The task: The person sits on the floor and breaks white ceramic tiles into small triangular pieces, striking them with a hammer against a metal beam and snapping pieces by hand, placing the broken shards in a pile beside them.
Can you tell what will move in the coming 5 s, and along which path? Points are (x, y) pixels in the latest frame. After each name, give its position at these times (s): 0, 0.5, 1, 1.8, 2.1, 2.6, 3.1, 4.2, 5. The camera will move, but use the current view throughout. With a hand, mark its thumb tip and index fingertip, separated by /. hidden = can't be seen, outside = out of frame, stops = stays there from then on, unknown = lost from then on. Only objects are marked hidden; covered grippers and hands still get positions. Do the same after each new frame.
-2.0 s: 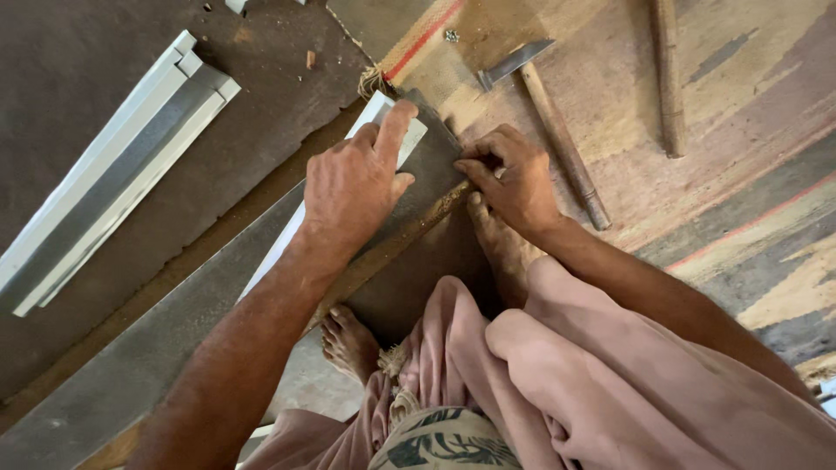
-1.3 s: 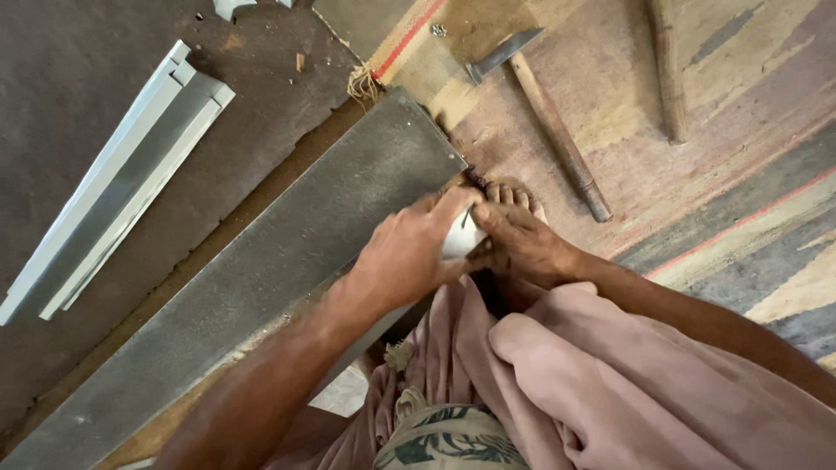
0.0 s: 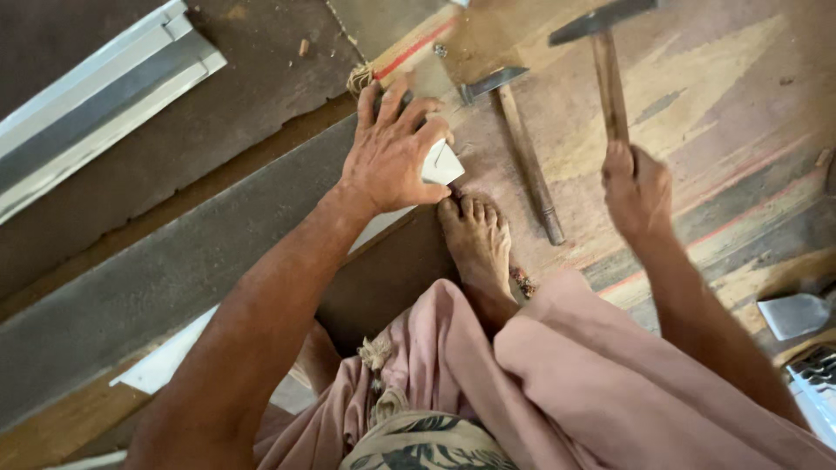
large wooden-handled hammer: (609, 78) (521, 170) (517, 179) (538, 197) (519, 182) (552, 124) (652, 73) (618, 166) (618, 166)
small wooden-handled hammer: (522, 146) (522, 146) (522, 146) (522, 146) (522, 146) (522, 146) (522, 146) (535, 135) (480, 162)
long white folded metal channel: (294, 268) (297, 273) (298, 275) (295, 273) (285, 267) (282, 269) (280, 267) (224, 287) (244, 269)
left hand: (439, 195)/(443, 142) (445, 188)/(447, 130) (448, 188)/(447, 124) (441, 191)/(442, 129) (443, 201)/(434, 108) (445, 202)/(425, 85) (438, 199)/(423, 84) (366, 202)/(369, 117) (370, 195)/(359, 120)
right hand: (612, 141)/(617, 166) (564, 228)/(583, 229) (552, 235)/(578, 236) (550, 236)/(569, 236) (551, 226)/(560, 250) (583, 195)/(590, 191) (618, 209)/(614, 191) (531, 183)/(547, 155) (506, 215)/(501, 184)

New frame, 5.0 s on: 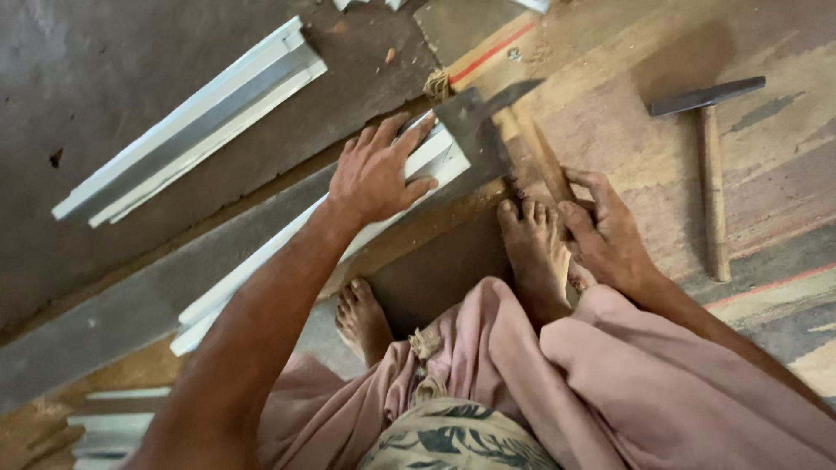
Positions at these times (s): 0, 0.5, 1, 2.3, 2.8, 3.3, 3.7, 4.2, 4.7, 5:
small wooden-handled hammer: (538, 157) outside (620, 170) (618, 205) stops
long white folded metal channel: (320, 242) (96, 312) (93, 465) hidden hidden hidden hidden hidden hidden hidden
long white folded metal channel: (193, 128) (193, 128) (193, 128) (173, 107) (225, 191) (283, 181) (315, 178) (315, 178) (315, 178) (337, 197)
small white triangular corner piece: hidden outside outside outside outside outside outside outside (519, 129) (600, 101)
left hand: (432, 186)/(429, 117) (265, 215)/(255, 149) (248, 398)/(238, 351) (233, 114)/(197, 42) (351, 184)/(348, 118) (385, 183)/(365, 161) (370, 90)/(350, 75) (367, 0)/(375, 13) (496, 99)/(497, 116) (460, 173)/(447, 107)
right hand: (566, 214)/(564, 183) (629, 36)/(620, 39) (591, 215)/(606, 212) (510, 205)/(508, 188) (589, 191)/(597, 175) (696, 192)/(706, 183) (702, 188)/(707, 180) (665, 167)/(674, 146) (530, 159)/(534, 86) (579, 126)/(609, 69)

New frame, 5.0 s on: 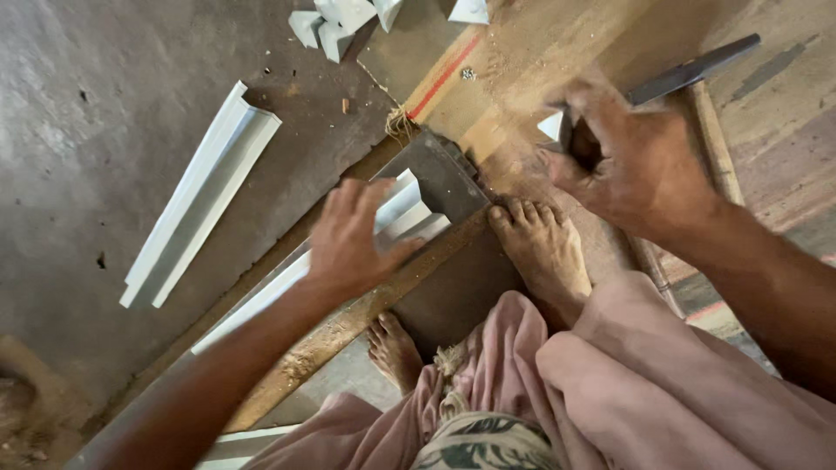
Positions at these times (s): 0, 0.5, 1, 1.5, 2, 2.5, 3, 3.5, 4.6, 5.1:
small wooden-handled hammer: (643, 255) (643, 255) (643, 255) (643, 255) (619, 204) (563, 161) (556, 191) (538, 168) stops
long white folded metal channel: (320, 272) (348, 242) (350, 243) (339, 246) (348, 248) (355, 242) (354, 243) (342, 255) (331, 223) (321, 217)
small white triangular corner piece: (554, 127) (472, 147) (466, 147) (460, 146) (462, 149) (469, 158) (465, 158) hidden hidden hidden
left hand: (428, 229)/(398, 168) (476, 198)/(454, 128) (471, 187)/(458, 150) (474, 185)/(457, 142) (477, 176)/(455, 149) (477, 178)/(457, 152) (471, 180)/(452, 151) (470, 180)/(455, 135) (425, 95)/(446, 122) (403, 82)/(445, 99)
right hand: (536, 159)/(555, 92) (500, 171)/(486, 123) (502, 187)/(485, 137) (481, 206)/(477, 133) (611, 225)/(638, 195) (554, 186)/(557, 166) (562, 203)/(558, 192) (505, 186)/(486, 155) (498, 88)/(505, 79) (440, 148)/(451, 132)

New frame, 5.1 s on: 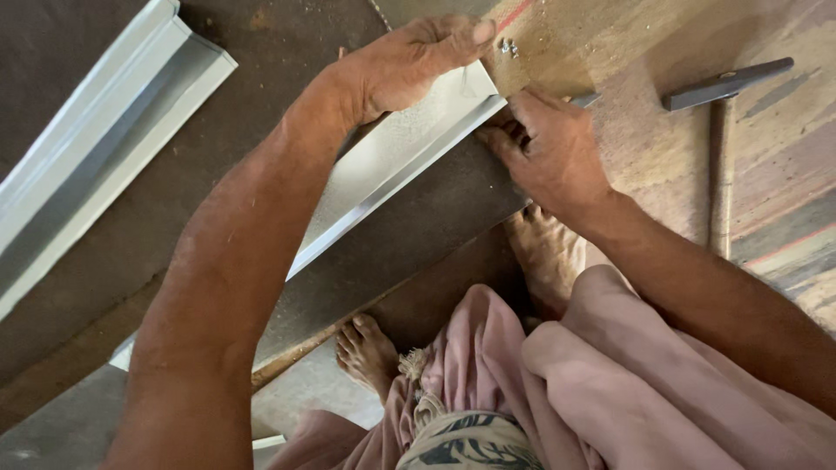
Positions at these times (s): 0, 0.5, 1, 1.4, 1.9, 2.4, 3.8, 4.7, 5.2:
large wooden-handled hammer: (721, 163) (721, 163) (618, 157) (616, 153) (564, 160) (616, 153) hidden (709, 97) (709, 97)
long white folded metal channel: (327, 209) (322, 234) (316, 240) (309, 242) (294, 244) (296, 240) (288, 255) (252, 313) (331, 302)
left hand: (486, 44)/(492, 73) (499, 87)/(493, 121) (501, 73)/(506, 95) (497, 74)/(509, 87) (496, 71)/(504, 80) (492, 67)/(494, 73) (498, 50)/(509, 44) (524, 151)/(519, 101) (469, 213)/(510, 153)
right hand: (485, 133)/(502, 116) (706, 163)/(742, 145) (644, 197)/(647, 209) (603, 184)/(623, 177) (584, 191)/(611, 186) (602, 210)/(617, 208) outside/(787, 238) (689, 131)/(726, 125) (502, 50)/(516, 34)

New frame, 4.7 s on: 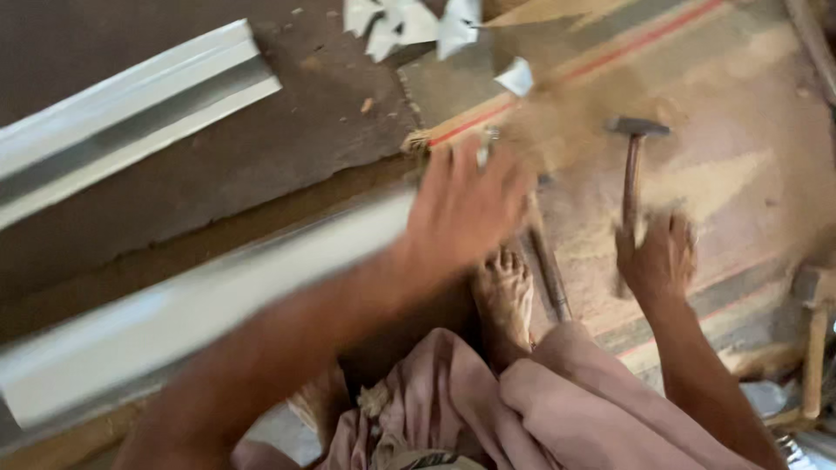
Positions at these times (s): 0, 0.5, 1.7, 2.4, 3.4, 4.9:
large wooden-handled hammer: (631, 193) (631, 193) (631, 193) (631, 193) (631, 193) (540, 319)
long white folded metal channel: (242, 300) (321, 303) (339, 384) (383, 360) (342, 314) (306, 319)
left hand: (505, 207)/(507, 169) (453, 249)/(495, 206) (431, 330)/(473, 262) (451, 323)/(481, 268) (471, 267)/(491, 228) (474, 262)/(496, 208)
right hand: (615, 228)/(640, 229) (489, 138)/(501, 130) (642, 340)/(646, 322) (501, 254)/(507, 248) (512, 238)/(504, 246) (544, 341)/(565, 341)

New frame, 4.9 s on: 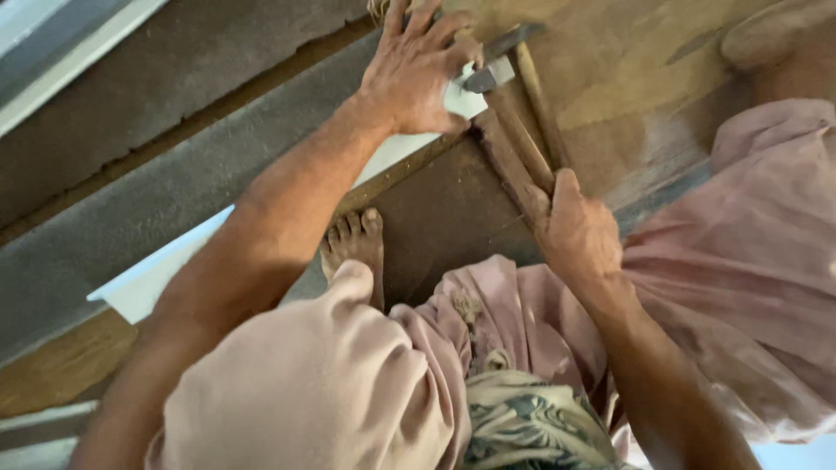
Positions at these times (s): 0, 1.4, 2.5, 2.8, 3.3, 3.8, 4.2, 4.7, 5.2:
large wooden-handled hammer: (515, 133) (554, 116) (803, 117) (594, 99) (618, 115) stops
small wooden-handled hammer: (539, 102) (539, 102) (539, 102) (539, 102) (534, 106) (509, 124) (501, 137) (548, 134) (541, 133)
long white folded metal channel: (287, 202) (281, 194) (274, 198) (277, 196) (225, 217) (269, 168) (260, 178) (260, 175) (234, 178)
left hand: (459, 126)/(474, 54) (459, 128)/(450, 6) (456, 125)/outside (456, 125)/(471, 19) (401, 147)/(433, 71) (389, 132)/(384, 72) (390, 129)/(399, 61) (375, 121)/(377, 48) (376, 140)/(387, 73)
right hand: (539, 194)/(564, 193) (571, 182)/(584, 191) (590, 189)/(597, 190) (586, 154)/(581, 178) (539, 162)/(559, 140) (545, 192)/(557, 150) (514, 196)/(514, 165) (549, 177)/(560, 156) (540, 173)/(555, 149)

